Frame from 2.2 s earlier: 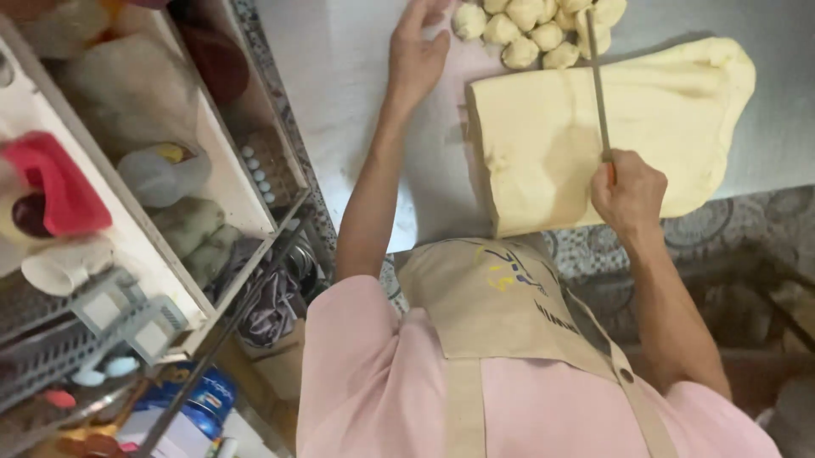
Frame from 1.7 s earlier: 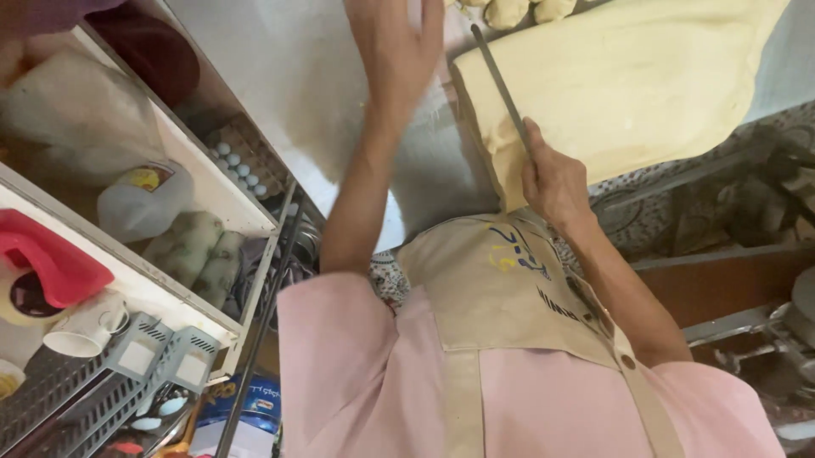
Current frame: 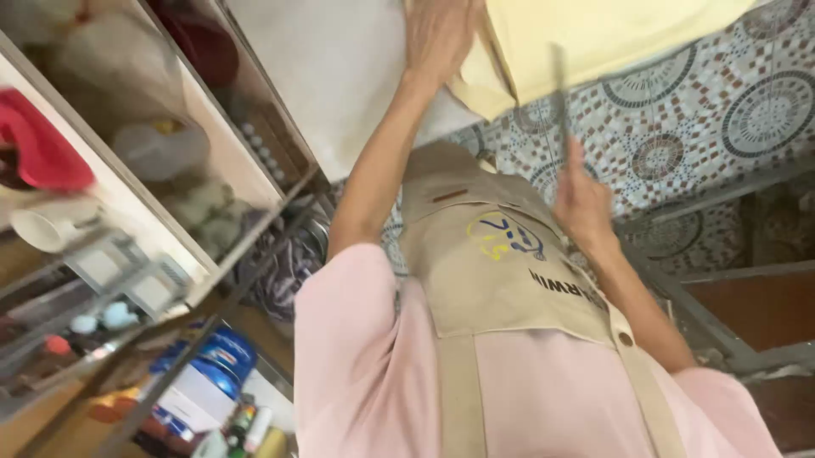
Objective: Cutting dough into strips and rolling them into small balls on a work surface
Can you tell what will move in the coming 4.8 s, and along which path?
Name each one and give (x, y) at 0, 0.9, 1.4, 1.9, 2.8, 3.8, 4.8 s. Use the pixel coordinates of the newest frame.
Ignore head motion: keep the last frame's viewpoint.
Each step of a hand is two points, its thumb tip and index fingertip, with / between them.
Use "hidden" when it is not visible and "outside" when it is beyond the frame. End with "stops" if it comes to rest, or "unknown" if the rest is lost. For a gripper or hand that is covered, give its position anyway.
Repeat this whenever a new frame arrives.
orange-handled knife: (562, 127) (529, 143) (511, 151) (534, 98) outside stops
strip of dough: (476, 71) hidden hidden (395, 96) outside outside outside
right hand: (565, 178)/(577, 133) (438, 32)/outside (545, 205)/(528, 165) (536, 21)/(584, 17) unknown

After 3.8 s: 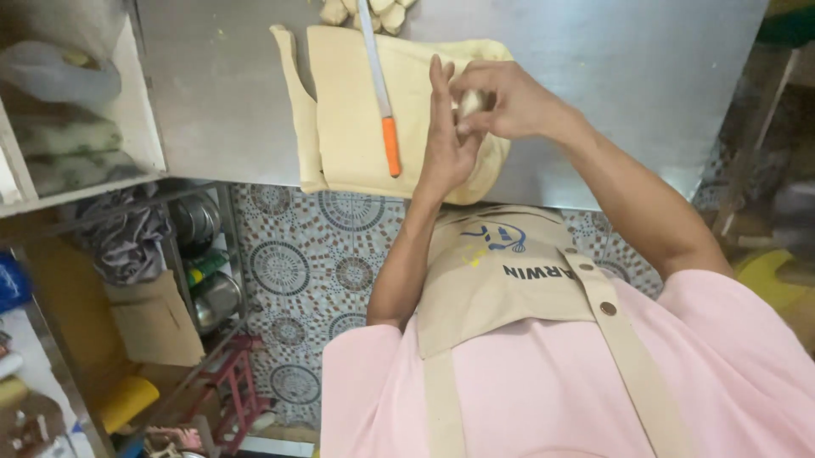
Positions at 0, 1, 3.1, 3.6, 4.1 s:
strip of dough: (469, 109) (412, 155) (381, 155) hidden hidden
strip of dough: (303, 109) (303, 109) (303, 109) (303, 109) (288, 155)
left hand: (476, 123)/(447, 90) (415, 150)/(419, 157) (380, 167)/(390, 162) (307, 62)/(296, 9) (293, 164)/(288, 143)
right hand: (457, 117)/(460, 86) (383, 133)/(393, 116) (355, 152)/(377, 142) unknown

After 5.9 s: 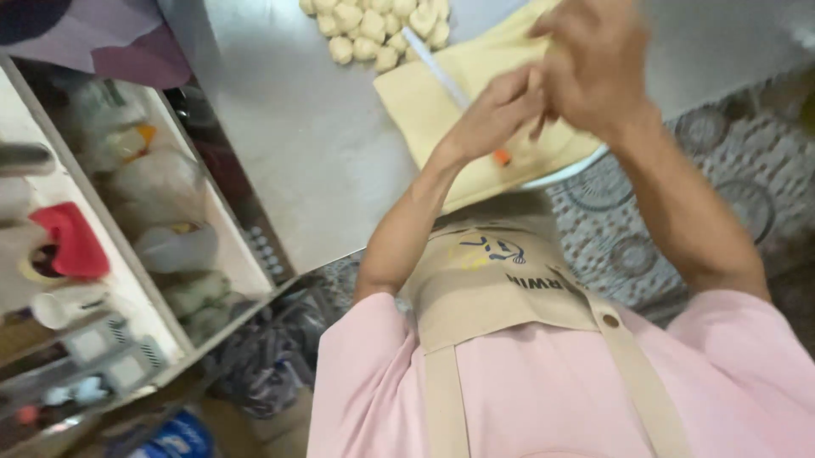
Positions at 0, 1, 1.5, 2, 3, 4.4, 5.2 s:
strip of dough: (550, 79) (597, 48) outside (590, 33) (579, 15) (523, 35) (490, 69)
left hand: (549, 88)/(549, 84) (585, 91)/(585, 117) (569, 73)/(553, 42) (548, 82)/(525, 63) (547, 75)/(540, 63) (480, 88)/(465, 16) (488, 105)/(443, 47)
right hand: (542, 80)/(530, 37) (568, 84)/(575, 85) (566, 51)/(567, 31) (541, 33)/outside (529, 62)/(533, 37) (502, 81)/(468, 27) (483, 94)/(458, 31)

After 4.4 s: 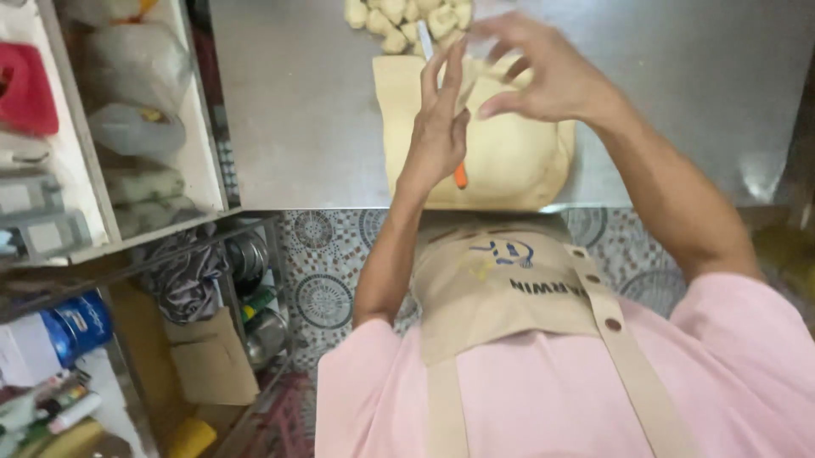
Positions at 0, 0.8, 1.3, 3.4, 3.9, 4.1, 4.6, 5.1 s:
orange-handled knife: (436, 76) (436, 76) (436, 76) (429, 245) (446, 209) (438, 173) (449, 156) (469, 204)
strip of dough: (462, 97) (433, 120) (440, 178) hidden hidden hidden hidden hidden
left hand: (452, 106)/(452, 36) (451, 126)/(421, 57) (452, 155)/(456, 171) unknown
right hand: (462, 114)/(450, 48) (446, 117)/(447, 44) (422, 154)/(440, 153) (448, 292)/(446, 253) (449, 252)/(463, 225) (438, 224)/(457, 198) (432, 203)/(458, 179) (455, 237)/(476, 213)

